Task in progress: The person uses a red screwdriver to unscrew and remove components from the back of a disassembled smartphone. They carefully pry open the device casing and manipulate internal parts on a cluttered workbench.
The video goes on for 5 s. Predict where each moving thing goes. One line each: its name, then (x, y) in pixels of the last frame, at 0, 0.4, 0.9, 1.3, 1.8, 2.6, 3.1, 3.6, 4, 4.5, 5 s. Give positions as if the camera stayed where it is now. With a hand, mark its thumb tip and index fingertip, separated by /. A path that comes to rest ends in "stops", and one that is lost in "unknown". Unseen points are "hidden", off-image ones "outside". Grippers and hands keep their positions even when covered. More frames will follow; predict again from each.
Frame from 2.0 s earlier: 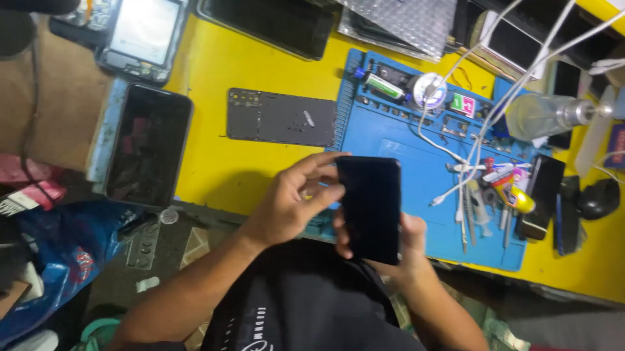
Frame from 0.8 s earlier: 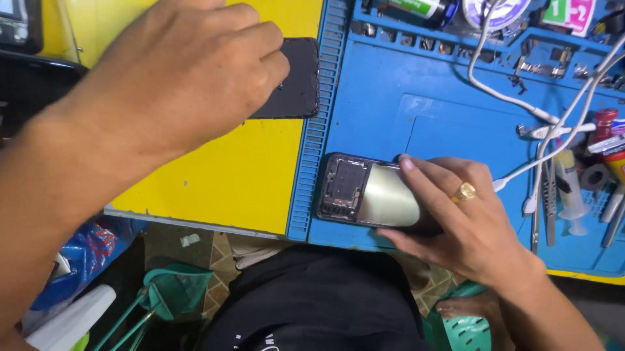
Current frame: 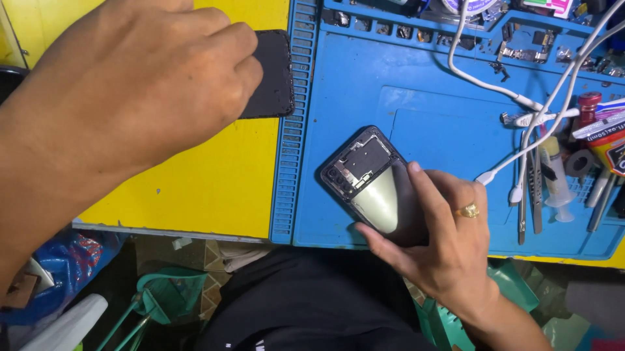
disassembled smartphone: (383, 193) (372, 203) (361, 201) (360, 204) (356, 206) (362, 207) stops
small silver metal bracket: hidden hidden hidden hidden hidden (348, 161) (371, 169) (381, 172) (367, 166) (369, 185) (342, 171)
left hand: (202, 64)/(215, 83) (275, 105)/(254, 153) (329, 153)/(327, 155) (299, 150)/(306, 154) (297, 150)/(301, 158) (349, 176)/(358, 146) (370, 174)/(361, 165) (374, 176)/(376, 178) (367, 165)/(349, 172) (360, 192)/(347, 192) (329, 174)/(320, 174)
right hand: (358, 228)/(415, 167) (334, 234)/(398, 178) (393, 196)/(412, 180) (375, 187)/(372, 167) (359, 179)/(370, 169) (372, 182)/(370, 165) (386, 190)/(388, 174) (392, 179)/(391, 175) (383, 192)/(382, 171) (390, 199)/(386, 182) (380, 182)/(366, 168)

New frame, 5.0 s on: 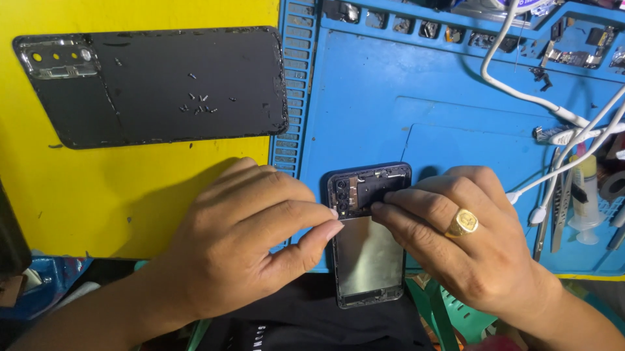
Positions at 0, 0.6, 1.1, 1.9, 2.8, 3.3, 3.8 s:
red screwdriver: outside outside outside outside outside outside (620, 158)
left hand: (338, 222)/(327, 221) (348, 220)/(331, 217) (348, 219)/(333, 218) (351, 215)/(356, 212) (151, 140)/(158, 112) (142, 95)/(137, 88) (158, 89)/(165, 126)
right hand: (396, 225)/(380, 205) (388, 225)/(378, 205) (381, 226)/(378, 206) (418, 211)/(423, 193) outside unknown

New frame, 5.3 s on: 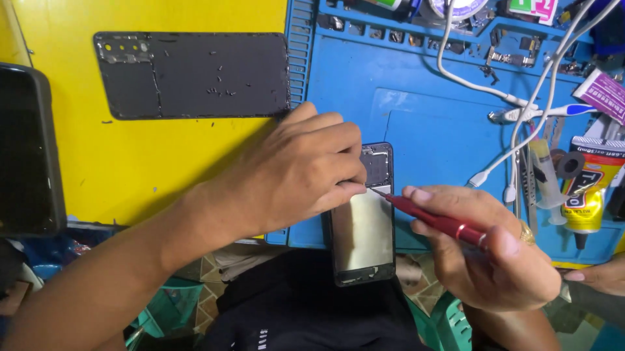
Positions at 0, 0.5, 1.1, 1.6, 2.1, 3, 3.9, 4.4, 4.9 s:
red screwdriver: (441, 222) (429, 221) (403, 216) (398, 206) (404, 203) (406, 211) (401, 201) (489, 197) (484, 216)
left hand: (358, 192)/(350, 180) (364, 189)/(355, 190) (353, 194)/(352, 192) (340, 172)/(327, 192) (336, 173)/(328, 195) (329, 174)/(321, 196) (318, 253)/(312, 243) (234, 72)/(228, 106) (379, 196)/(368, 173)
right hand: (431, 222)/(503, 233) (418, 224)/(483, 224) (417, 233)/(413, 206) (381, 222)/(417, 211) (383, 205)/(415, 208) (401, 234)/(388, 196) (392, 214)/(399, 205) (462, 194)/(539, 186) (459, 219)/(558, 217)

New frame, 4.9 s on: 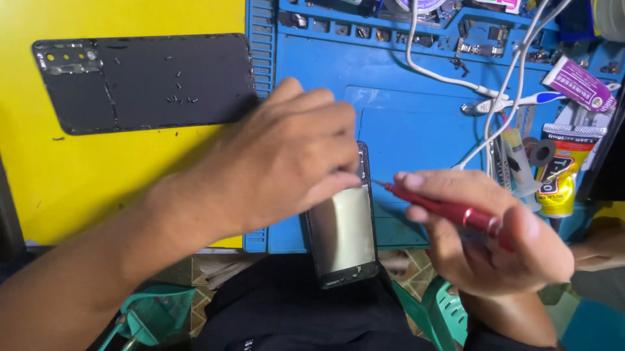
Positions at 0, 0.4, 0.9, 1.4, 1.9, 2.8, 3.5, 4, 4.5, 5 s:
red screwdriver: (451, 212) (438, 212) (435, 222) (420, 218) (416, 216) (413, 221) (402, 205) (404, 203) (404, 201) (405, 196)
left hand: (353, 194)/(341, 171) (365, 179)/(354, 184) (368, 174)/(356, 182) (350, 178)/(333, 192) (351, 177)/(331, 192) (350, 186)/(334, 191) (300, 79)/(291, 101) (192, 61)/(173, 69) (167, 75)/(163, 108) (292, 119)/(268, 123)
right hand: (431, 213)/(518, 212) (416, 211)/(493, 217) (436, 223)/(412, 193) (422, 227)/(409, 193) (444, 226)/(392, 189) (413, 247)/(404, 197) (389, 204)/(430, 211) (393, 203)/(428, 209) (387, 205)/(423, 205) (405, 206)/(426, 192)

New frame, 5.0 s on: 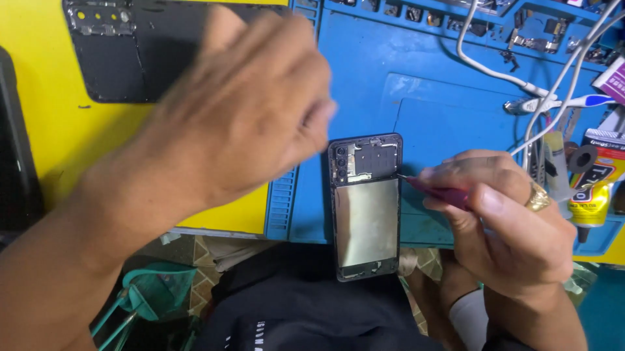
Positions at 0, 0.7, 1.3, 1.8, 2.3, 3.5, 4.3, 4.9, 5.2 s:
red screwdriver: (449, 195) (461, 167) (446, 157) (435, 152) (444, 146) (453, 165) (432, 172) (411, 166) (408, 165)
left hand: (330, 105)/(305, 107) (373, 133)/(374, 148) (354, 105)/(344, 117) (210, 53)/(200, 60) (310, 65)/(277, 63) (368, 148)/(364, 147) (361, 151)/(357, 153) (358, 155)/(353, 158) (350, 150)/(347, 158)
right hand: (443, 206)/(480, 192) (449, 162)/(524, 159) (440, 160)/(483, 140) (449, 147)/(463, 122) (440, 151)/(469, 116) (438, 172)/(532, 138) (424, 170)/(479, 165) (410, 178)/(443, 161) (413, 177)/(436, 160)

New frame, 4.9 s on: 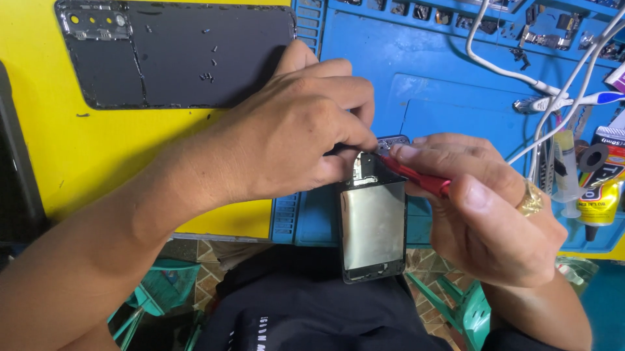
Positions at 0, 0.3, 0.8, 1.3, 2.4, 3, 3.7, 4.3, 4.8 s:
disassembled smartphone: (374, 210) (373, 210) (371, 209) (372, 216) (372, 216) (367, 213) (363, 212) (357, 213) (352, 228)
red screwdriver: (425, 179) (421, 177) (410, 175) (410, 178) (401, 166) (440, 215) (434, 191) (386, 214) (366, 183)
left hand: (366, 162)/(360, 165) (358, 156)/(355, 165) (356, 153)/(353, 163) (282, 44)/(263, 62) (179, 27)/(178, 58) (332, 150)/(313, 172) (353, 149)/(336, 157) (316, 158)/(307, 176) (180, 41)/(160, 101)
right hand: (421, 189)/(460, 178) (425, 188)/(452, 176) (422, 182)/(434, 173) (412, 180)/(425, 173) (405, 169)/(421, 165) (426, 217)/(474, 231) (433, 194)/(525, 184) (386, 235)/(374, 218) (370, 196)/(386, 189)

